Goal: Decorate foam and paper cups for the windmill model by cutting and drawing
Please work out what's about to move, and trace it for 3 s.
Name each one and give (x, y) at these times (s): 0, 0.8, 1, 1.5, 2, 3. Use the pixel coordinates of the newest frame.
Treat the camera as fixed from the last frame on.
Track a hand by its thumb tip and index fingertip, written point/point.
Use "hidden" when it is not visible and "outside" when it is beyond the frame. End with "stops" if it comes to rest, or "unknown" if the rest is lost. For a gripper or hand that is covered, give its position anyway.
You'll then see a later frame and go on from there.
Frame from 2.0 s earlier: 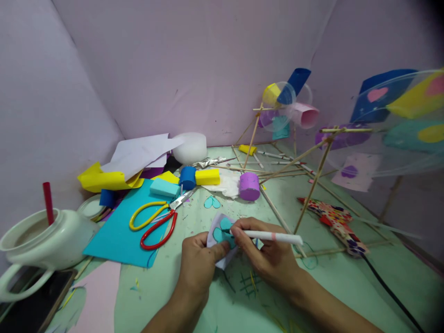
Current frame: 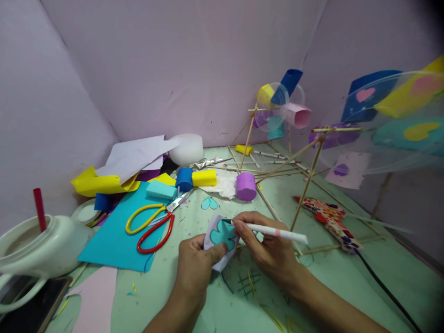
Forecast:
white marker pen: (266, 229) (265, 228) (265, 227) (265, 226) (267, 228) (256, 234)
lavender paper cup with teal flower: (221, 240) (222, 241) (221, 240) (220, 239) (220, 239) (224, 252)
left hand: (232, 243)/(229, 244) (230, 244)/(228, 248) (229, 244)/(228, 246) (230, 241)/(226, 241) (232, 240)/(226, 236) (230, 237)/(226, 234)
right hand: (237, 224)/(232, 227) (236, 224)/(232, 225) (236, 222)/(232, 224) (238, 221)/(234, 225) (239, 225)/(235, 228) (233, 243)/(234, 223)

